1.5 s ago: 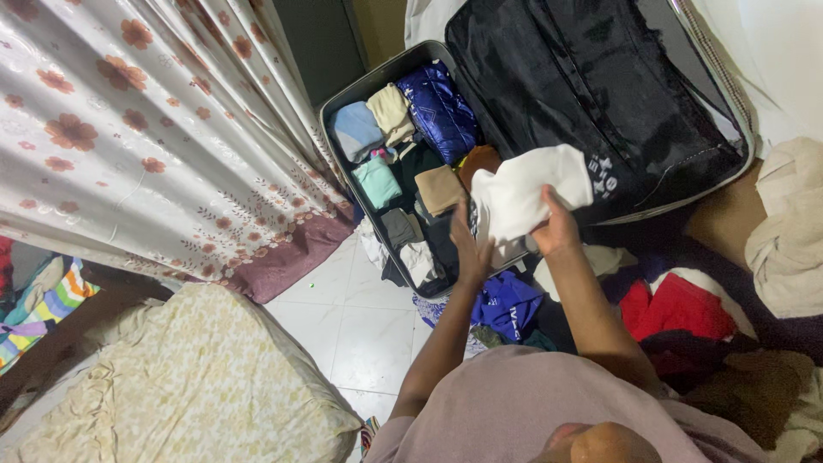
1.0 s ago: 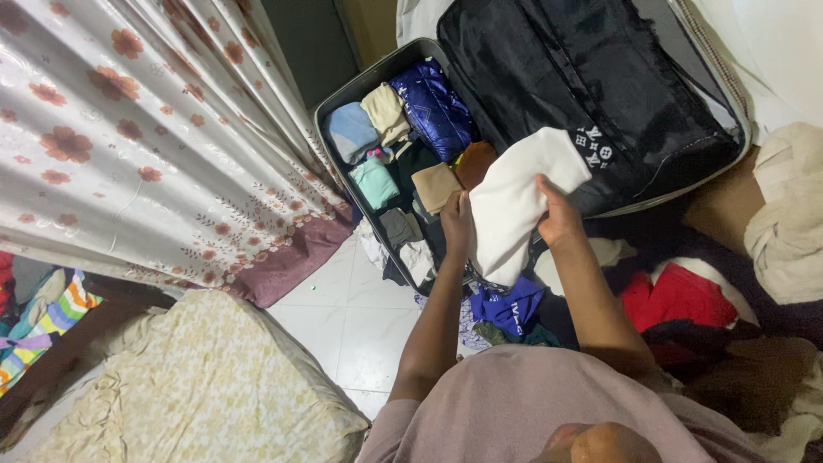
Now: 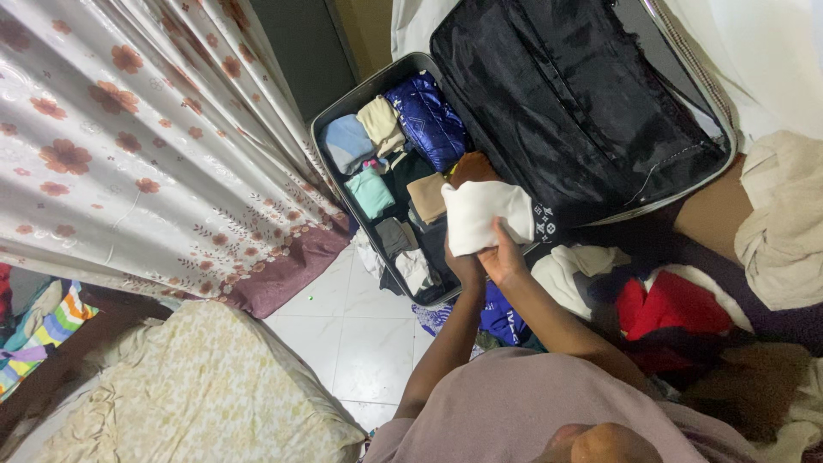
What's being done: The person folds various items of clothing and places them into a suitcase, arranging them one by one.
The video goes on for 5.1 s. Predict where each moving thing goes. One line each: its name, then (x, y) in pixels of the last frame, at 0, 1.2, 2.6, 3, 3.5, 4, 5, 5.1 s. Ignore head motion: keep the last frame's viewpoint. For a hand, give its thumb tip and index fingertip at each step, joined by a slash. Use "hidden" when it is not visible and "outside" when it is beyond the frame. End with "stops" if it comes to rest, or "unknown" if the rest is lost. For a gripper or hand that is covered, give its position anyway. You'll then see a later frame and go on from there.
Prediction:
white garment with black patterned band: (491, 215) (473, 199) (516, 245) (509, 249) (512, 244) (477, 208) (399, 157) (400, 158)
left hand: (461, 233)/(455, 222) (473, 219)/(458, 205) (510, 248)/(502, 234) (500, 247)/(488, 243) (504, 252)/(494, 249) (476, 231)/(463, 220) (368, 273)/(370, 273) (369, 270)/(371, 271)
right hand: (499, 220)/(491, 213) (470, 240)/(471, 220) (526, 231)/(527, 212) (523, 262)/(522, 242) (523, 252)/(526, 240) (489, 219)/(496, 201) (403, 159)/(410, 142) (408, 157)/(416, 133)

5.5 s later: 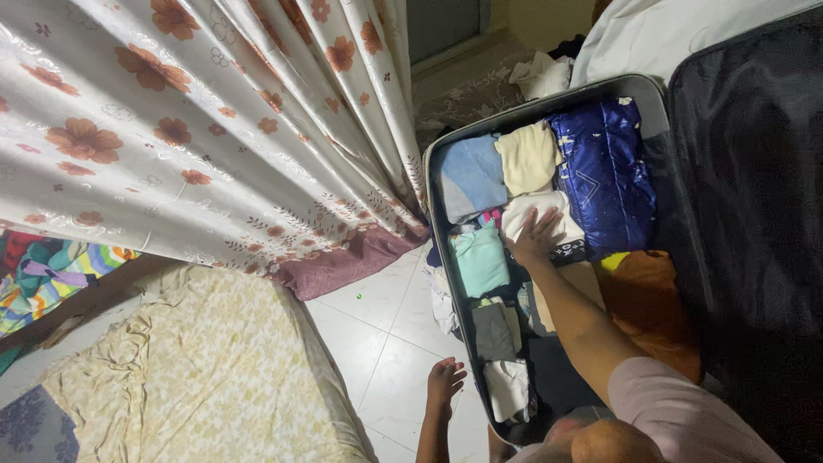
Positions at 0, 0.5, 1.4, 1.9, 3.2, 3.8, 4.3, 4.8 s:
left hand: (454, 360)/(455, 355) (453, 359)/(456, 355) (521, 392)/(525, 386) outside outside outside outside outside
right hand: (503, 236)/(536, 201) (503, 243)/(533, 205) (678, 366)/(659, 342) outside outside outside outside outside

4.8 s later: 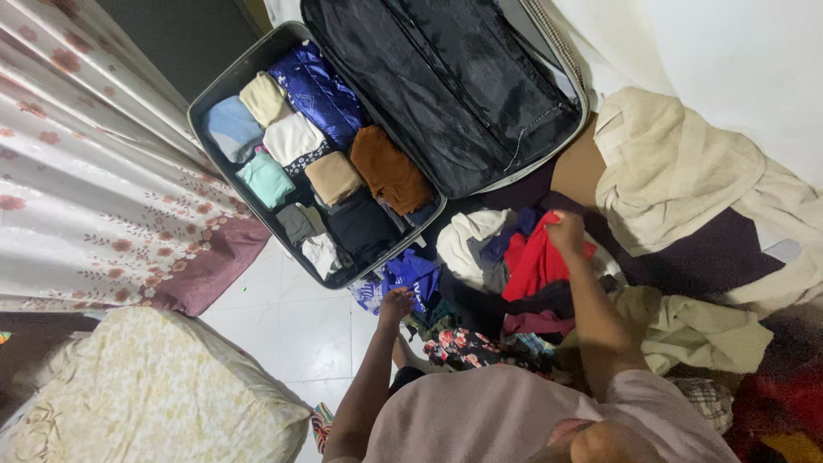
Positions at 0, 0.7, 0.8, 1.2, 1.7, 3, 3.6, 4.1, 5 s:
red garment: (538, 257) (508, 212) (493, 219) (444, 192) (350, 250) (372, 231) (365, 244) (367, 252) (374, 255)
left hand: (406, 287)/(410, 283) (425, 262)/(429, 258) (431, 258)/(437, 254) (424, 223)/(426, 212) (391, 203)/(395, 203) (328, 215)/(331, 212) (316, 194)/(326, 214) (356, 207)/(360, 206) (360, 221)/(364, 204)
right hand: (539, 219)/(549, 204) (535, 144)/(546, 134) (523, 138)/(530, 133) (494, 113)/(508, 111) (392, 248)/(398, 197) (429, 199)/(429, 185) (389, 196)/(394, 199) (367, 211)/(378, 197) (371, 205)/(383, 184)

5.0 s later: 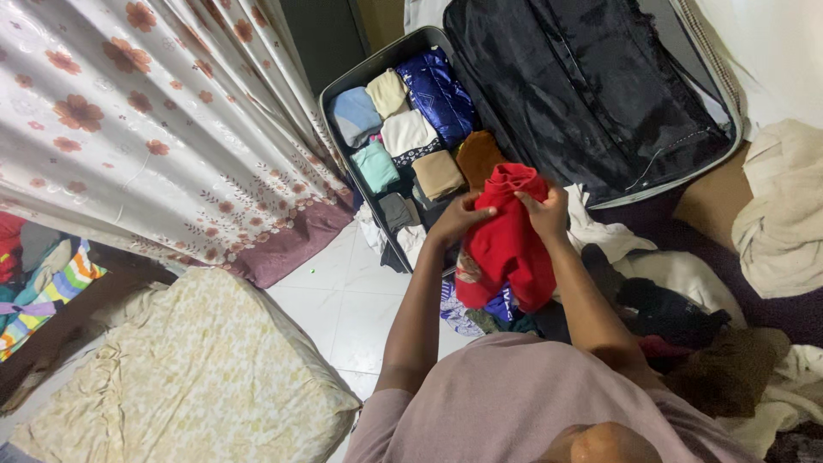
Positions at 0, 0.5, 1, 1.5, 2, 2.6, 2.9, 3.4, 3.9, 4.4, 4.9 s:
red garment: (507, 242) (530, 231) (518, 229) (508, 217) (499, 229) (519, 224) (569, 199) (580, 206) (478, 213) (473, 221) (471, 223)
left hand: (493, 209)/(495, 195) (503, 249)/(509, 239) (494, 236)/(504, 225) (489, 225)/(487, 212) (475, 215)/(480, 209) (494, 208)/(500, 197) (520, 222)/(517, 197) (507, 247)/(495, 236) (443, 220)/(443, 217) (437, 225)/(431, 220) (463, 238)/(450, 214)
right hand: (512, 194)/(522, 178) (548, 184)/(563, 177) (545, 179)/(555, 176) (524, 169)/(535, 165) (497, 199)/(538, 155) (530, 239)/(536, 202) (576, 211)/(580, 180) (593, 203)/(590, 190) (495, 191)/(480, 192) (496, 209)/(481, 209) (471, 209)/(492, 184)

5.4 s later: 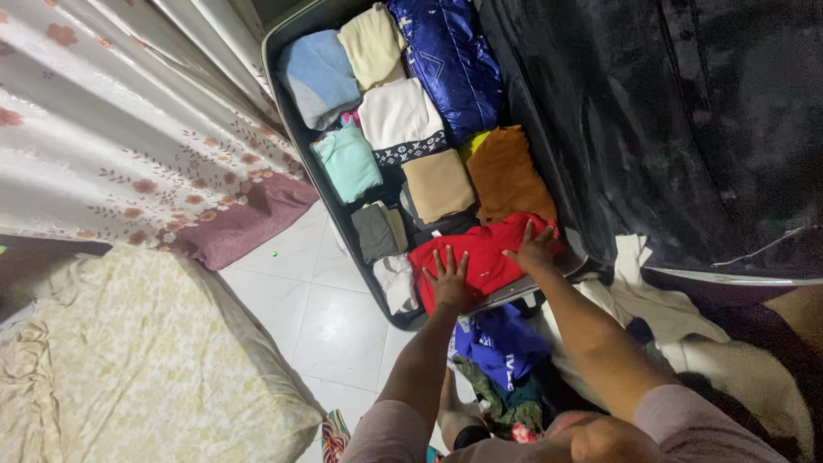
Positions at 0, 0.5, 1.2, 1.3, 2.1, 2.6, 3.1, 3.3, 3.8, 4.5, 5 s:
dark navy garment: (755, 413) (755, 413) (755, 413) (755, 413) (755, 413) (755, 413) (755, 413) (737, 410) outside outside outside
left hand: (481, 295)/(465, 252) (481, 296)/(467, 253) (491, 302)/(495, 303) (506, 300)/(511, 301) (573, 372)/(576, 367) (596, 411)/(597, 405) (569, 423)/(578, 415) (571, 429)/(576, 417) (591, 428)/(591, 417) (819, 447)/(816, 408) (753, 330)/(763, 313)
right hand: (497, 249)/(532, 208) (519, 252)/(544, 213) (658, 374)/(645, 355) (694, 390)/(677, 365) outside outside (742, 376)/(717, 368) (738, 406)/(724, 385) outside unknown

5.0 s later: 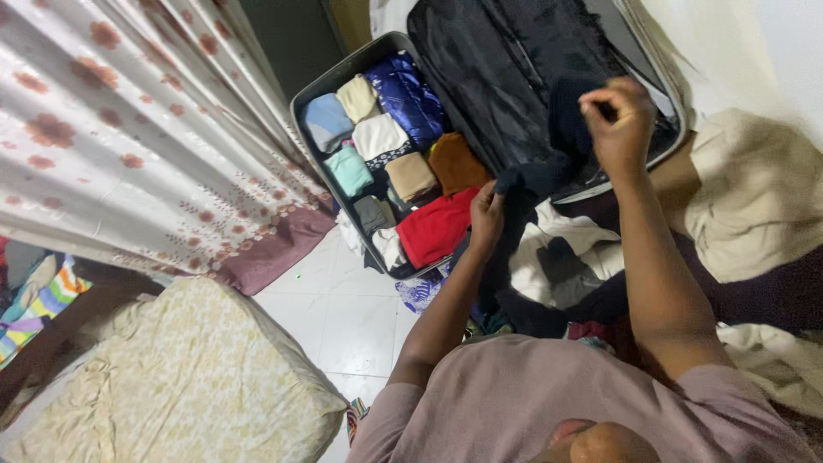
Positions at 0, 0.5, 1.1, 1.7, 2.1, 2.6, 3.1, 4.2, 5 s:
dark navy garment: (540, 174) (473, 260) (476, 243) (476, 252) (459, 246) (450, 237) (451, 238) (443, 243) (457, 239)
left hand: (502, 188)/(505, 181) (481, 198)/(472, 194) (440, 213)/(443, 213) (433, 226)/(432, 220) (406, 200)/(401, 203) (406, 190)/(396, 189) (404, 213)/(403, 212) (423, 186)/(432, 185) (443, 216)/(447, 204)
right hand: (577, 100)/(587, 99) (484, 192)/(489, 184) (529, 177)/(538, 175) (509, 212)/(519, 196) (498, 204)/(500, 199) (467, 193)/(481, 179) (485, 178)/(499, 180) (433, 207)/(432, 186) (460, 179)/(473, 190)

